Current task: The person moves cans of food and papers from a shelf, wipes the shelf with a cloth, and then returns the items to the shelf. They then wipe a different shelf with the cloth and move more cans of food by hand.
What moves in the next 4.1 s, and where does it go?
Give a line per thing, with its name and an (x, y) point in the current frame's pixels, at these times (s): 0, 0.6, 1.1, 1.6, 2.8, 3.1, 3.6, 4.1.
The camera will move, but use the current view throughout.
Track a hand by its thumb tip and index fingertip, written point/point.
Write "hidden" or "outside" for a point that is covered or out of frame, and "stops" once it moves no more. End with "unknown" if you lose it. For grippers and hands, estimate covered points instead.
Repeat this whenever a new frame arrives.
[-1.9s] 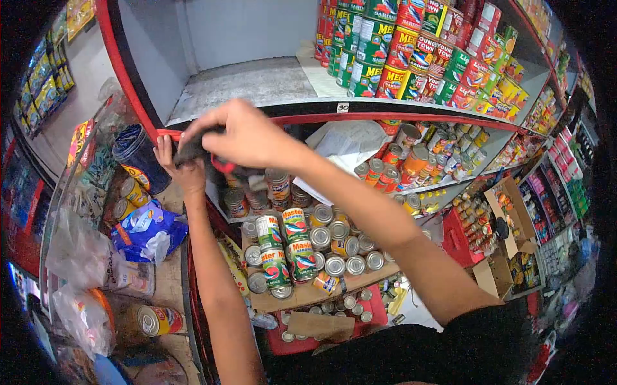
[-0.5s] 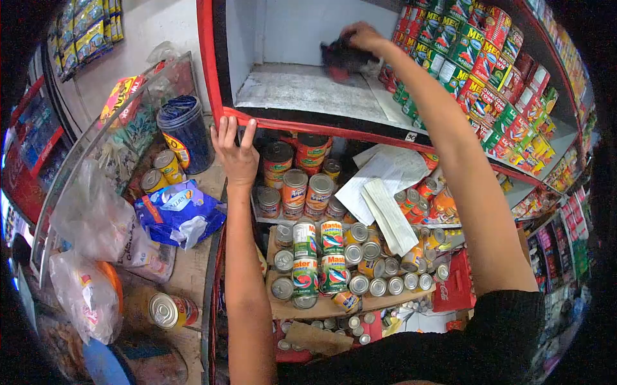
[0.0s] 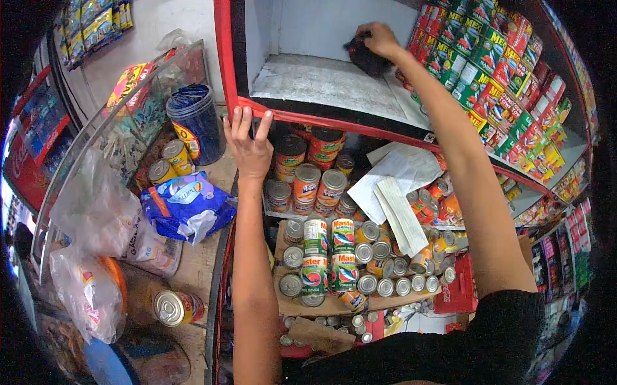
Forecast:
dark cloth with red trim: (367, 55) (327, 44) (294, 53) (289, 51) (368, 95) (288, 68) (273, 79) (312, 38)
right hand: (364, 41)/(358, 33) (327, 33)/(319, 28) (296, 51)/(294, 44) (277, 52)/(278, 43) (363, 96)/(351, 99) (281, 51)/(272, 44) (269, 83)/(258, 75) (314, 11)/(302, 16)

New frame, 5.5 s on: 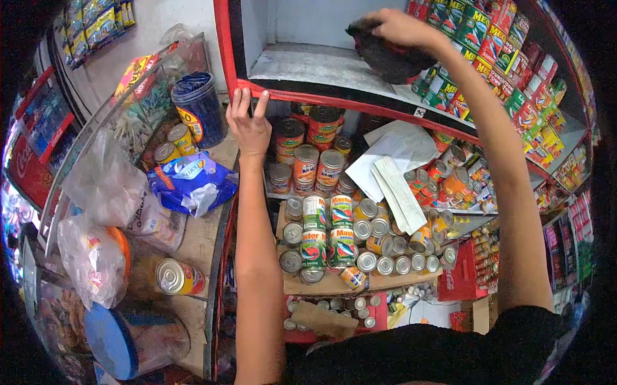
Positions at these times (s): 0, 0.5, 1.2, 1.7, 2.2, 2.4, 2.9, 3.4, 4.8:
dark cloth with red trim: (388, 54) (351, 46) (270, 49) (275, 36) (315, 66) (417, 85) (416, 53) (398, 74) (272, 53)
right hand: (379, 36)/(360, 27) (351, 48)/(344, 41) (266, 50)/(261, 48) (261, 29)/(258, 27) (298, 64)/(286, 58) (395, 68)/(381, 60) (418, 31)/(404, 17) (400, 59)/(387, 49) (280, 55)/(273, 47)

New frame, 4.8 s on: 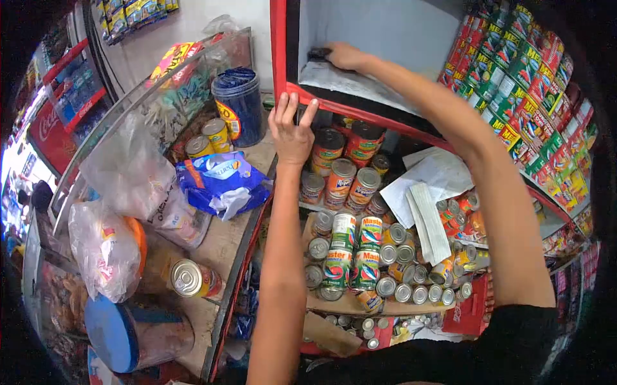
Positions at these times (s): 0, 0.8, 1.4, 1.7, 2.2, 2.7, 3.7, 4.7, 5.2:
dark cloth with red trim: (321, 56) (326, 99) (368, 78) outside (337, 35) (326, 54) (371, 39) (342, 40) (360, 56)
right hand: (330, 59)/(323, 50) (323, 89)/(309, 85) (311, 94)/(302, 85) outside (364, 22)/(337, 16) (336, 46)/(317, 34) (388, 41)/(370, 33) (359, 45)/(342, 38) (358, 50)/(356, 48)

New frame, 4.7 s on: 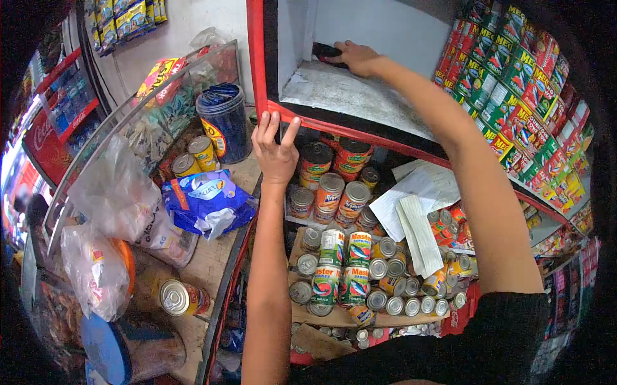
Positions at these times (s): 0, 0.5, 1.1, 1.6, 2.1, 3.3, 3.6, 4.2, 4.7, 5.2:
dark cloth with red trim: (329, 54) (347, 70) (339, 55) (431, 110) (327, 79) (323, 63) (308, 69) (315, 89) (335, 93) (339, 92)
right hand: (345, 58)/(328, 52) (345, 64)/(343, 61) (355, 42)/(328, 29) (428, 92)/(421, 95) (333, 47)/(308, 44) (331, 40)/(313, 22) (308, 70)/(305, 67) (302, 95)/(301, 80) (305, 93)/(289, 93) (344, 81)/(330, 91)

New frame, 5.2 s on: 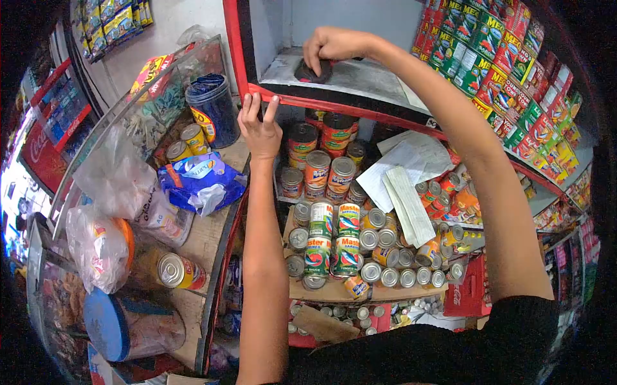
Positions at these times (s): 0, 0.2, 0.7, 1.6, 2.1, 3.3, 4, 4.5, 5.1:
dark cloth with red trim: (313, 70) (292, 74) (352, 85) (297, 44) (334, 81) (527, 168) (546, 179) (550, 182) (505, 251)
left hand: (266, 112)/(274, 97) (268, 112)/(276, 97) (266, 112)/(276, 96) (266, 110)/(275, 95) (267, 111)/(276, 96) (497, 166)/(513, 151) (494, 163)/(506, 147) (492, 164)/(507, 147) (502, 198)/(519, 176)
right hand: (317, 61)/(304, 70) (305, 73)/(285, 73) (359, 84)/(336, 84) (299, 15)/(283, 23) (335, 111)/(322, 103) (520, 176)/(523, 169) (541, 184)/(544, 178) (547, 187)/(552, 178) (518, 248)/(513, 240)

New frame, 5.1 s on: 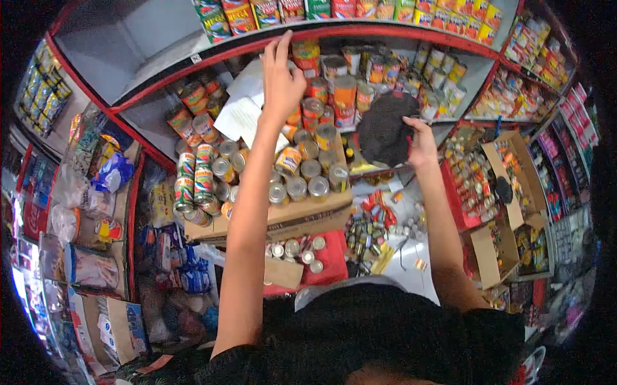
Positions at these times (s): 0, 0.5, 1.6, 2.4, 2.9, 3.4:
dark cloth with red trim: (388, 129) (327, 191) (344, 268) (334, 265) (331, 261) (333, 258)
small food can with silver lid: (292, 248) hidden (288, 261) (285, 250) stops
left hand: (292, 67)/(290, 34) (319, 181)/(317, 171) (301, 265)/(301, 258) (293, 253)/(283, 243) (296, 251)/(286, 245) (297, 248)/(284, 241)
right hand: (406, 118)/(397, 113) (342, 185)/(337, 175) (347, 263)/(343, 252) (338, 266)/(341, 252) (334, 260)/(332, 258) (345, 260)/(343, 258)

